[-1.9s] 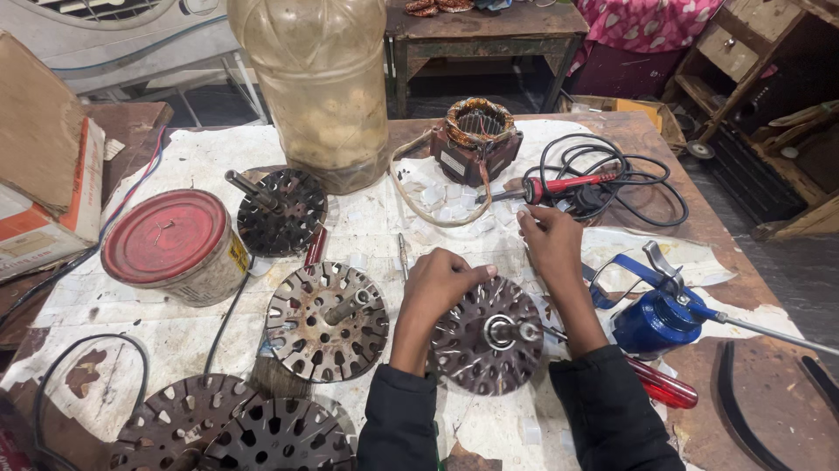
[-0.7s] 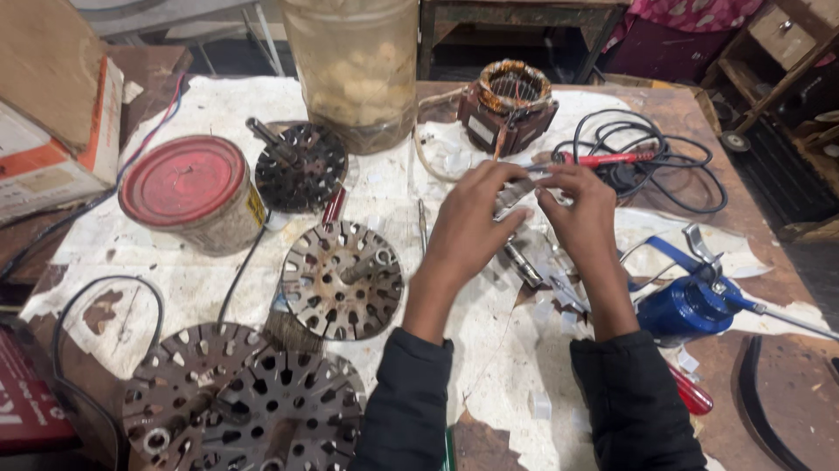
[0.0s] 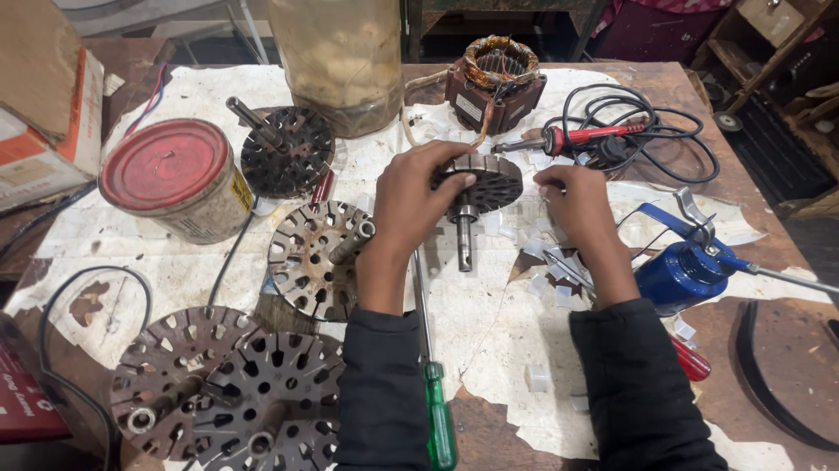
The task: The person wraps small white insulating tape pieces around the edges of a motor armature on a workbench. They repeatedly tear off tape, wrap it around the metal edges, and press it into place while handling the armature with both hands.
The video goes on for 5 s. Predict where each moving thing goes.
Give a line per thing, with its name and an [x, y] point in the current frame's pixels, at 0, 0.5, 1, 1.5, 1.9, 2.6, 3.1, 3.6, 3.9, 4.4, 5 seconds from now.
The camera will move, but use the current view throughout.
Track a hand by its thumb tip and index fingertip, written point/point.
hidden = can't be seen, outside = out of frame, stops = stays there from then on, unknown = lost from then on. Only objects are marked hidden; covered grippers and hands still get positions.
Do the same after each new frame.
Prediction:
dark brown slotted motor armature with bearing: [477, 183] [485, 179] [475, 163] [507, 181] [503, 184] [497, 195] [491, 212] [495, 210] [491, 215] [493, 213] [495, 209]
small white insulation piece: hidden [539, 197] [546, 151] [548, 154] [552, 154] [536, 149] [532, 150] [529, 144] [496, 161] stops
left hand: [472, 177]/[470, 151] [476, 162]/[468, 131] [508, 166]/[472, 109] [494, 174]/[501, 130] [508, 201]/[470, 145] [511, 203]/[462, 131] [463, 160]/[460, 164] [472, 149]/[472, 152] [486, 152]/[482, 149] [483, 154]/[485, 147] [488, 152]/[490, 142]
right hand: [542, 189]/[539, 175] [532, 207]/[535, 191] [547, 156]/[547, 150] [541, 160]/[536, 149] [547, 160]/[538, 151] [534, 154]/[524, 150] [536, 148]/[524, 151] [541, 138]/[527, 141] [504, 155]/[495, 155] [509, 169]/[505, 134] [497, 172]/[503, 145]

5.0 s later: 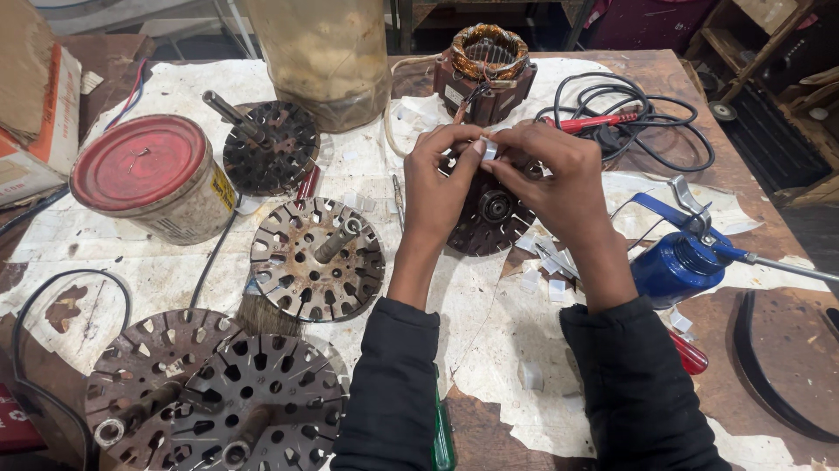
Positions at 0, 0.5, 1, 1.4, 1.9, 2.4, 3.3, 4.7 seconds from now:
small white insulation piece: [489, 150] [498, 146] [492, 149] [505, 150] [504, 152] [499, 149] [504, 149] [503, 162]
left hand: [479, 144]/[482, 135] [463, 135]/[470, 125] [463, 137]/[480, 140] [482, 143]/[494, 143] [485, 144]/[496, 141] [483, 143]/[494, 139] [491, 143]/[499, 140] [465, 143]/[480, 142]
right hand: [489, 165]/[494, 137] [502, 149]/[502, 146] [495, 151]/[503, 148] [513, 156]/[520, 149] [513, 163]/[523, 153] [511, 158]/[522, 150] [513, 157]/[527, 154] [511, 166]/[515, 166]

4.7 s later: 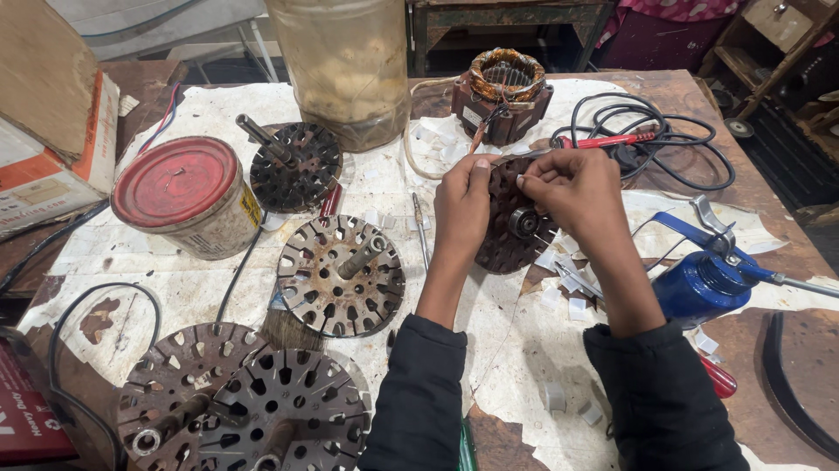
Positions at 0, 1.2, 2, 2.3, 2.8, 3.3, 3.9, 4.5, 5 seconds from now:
dark brown slotted motor armature with bearing: [513, 216] [505, 219] [516, 220] [512, 226] [501, 225] [500, 225] [500, 224] [499, 219] [482, 220]
small white insulation piece: [519, 179] [517, 165] [518, 161] [505, 161] [502, 169] [505, 171] [507, 167] hidden hidden
left hand: [481, 160]/[496, 159] [487, 159]/[496, 161] [495, 160]/[499, 142] [500, 159]/[493, 162] [492, 162]/[480, 165] [493, 159]/[479, 164] [494, 159]/[480, 163] [480, 156]/[474, 158] [440, 166]/[454, 166]
right hand: [527, 183]/[531, 183] [521, 173]/[530, 166] [528, 167]/[532, 164] [510, 167]/[522, 162] [498, 181]/[511, 164] [509, 182]/[505, 160] [506, 173]/[510, 154] [562, 181]/[568, 179] [564, 220]/[564, 205]

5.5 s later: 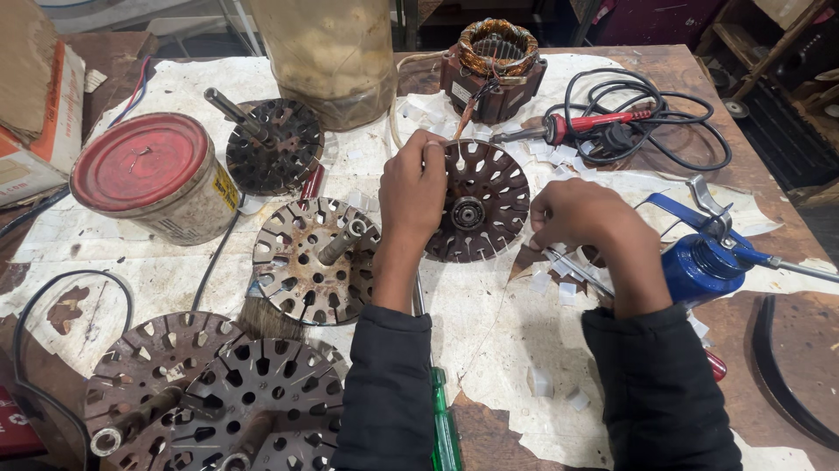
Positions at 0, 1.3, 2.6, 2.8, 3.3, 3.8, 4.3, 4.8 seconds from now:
dark brown slotted motor armature with bearing: [472, 203] [493, 205] stops
small white insulation piece: [537, 243] [503, 163] [498, 143] [511, 142] [496, 147] stops
left hand: [431, 139]/[442, 143] [493, 147]/[495, 146] [482, 146]/[490, 119] [469, 136]/[453, 102] [469, 136]/[471, 145] stops
right hand: [542, 247]/[549, 235] [514, 139]/[507, 162] [511, 149]/[512, 134] [520, 141]/[520, 134] [505, 153]/[506, 146] [506, 146]/[506, 139] [506, 146]/[508, 147] [504, 148]/[510, 148]

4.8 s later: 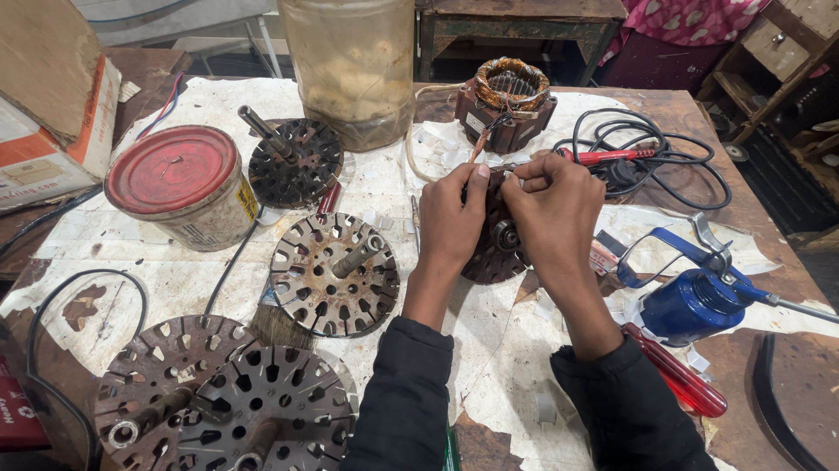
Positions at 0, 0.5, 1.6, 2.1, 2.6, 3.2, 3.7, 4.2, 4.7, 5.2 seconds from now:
dark brown slotted motor armature with bearing: [498, 229] [497, 228] [496, 229] [495, 229] [498, 226] [498, 228] [504, 226] [519, 222] [544, 214] [553, 214]
small white insulation piece: [509, 175] [511, 178] [494, 195] [493, 193] [533, 177] [557, 194] hidden hidden hidden hidden
left hand: [484, 163]/[485, 170] [481, 164]/[483, 171] [480, 163]/[480, 176] [478, 165]/[479, 177] [478, 166]/[480, 170] [489, 163]/[482, 177] [471, 148]/[469, 156] [377, 113]/[363, 118] [361, 161]/[337, 197] [326, 123]/[353, 138]
right hand: [513, 176]/[518, 177] [508, 176]/[517, 174] [502, 196]/[505, 194] [501, 194]/[503, 197] [529, 190]/[539, 170] [553, 191]/[577, 158] [514, 174]/[514, 181] [566, 153]/[564, 148] [568, 166]/[571, 152] [440, 220]/[433, 164]

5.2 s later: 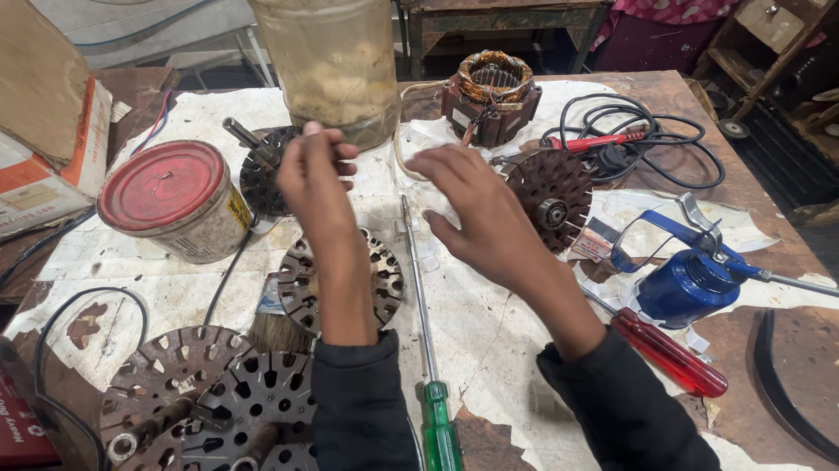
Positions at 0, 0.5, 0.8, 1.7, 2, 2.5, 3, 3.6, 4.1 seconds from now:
dark brown slotted motor armature with bearing: [545, 203] [526, 224] [538, 223] [813, 201] [812, 238] [691, 239] [678, 230] [680, 208] [680, 213]
left hand: [313, 127]/[342, 141] [264, 161]/[304, 157] [312, 143]/[339, 152] [380, 148]/[369, 167] [376, 149]/[366, 170] [373, 149]/[363, 168] [341, 145]/[345, 156] [364, 152]/[369, 178] [346, 144]/[355, 179]
right hand: [434, 216]/[423, 161] [497, 188]/[527, 177] [578, 150]/[573, 181] outside/[834, 192] outside/[832, 191] [759, 170]/[744, 184] [696, 145]/[716, 181] [690, 156]/[738, 146] [677, 159]/[706, 148]

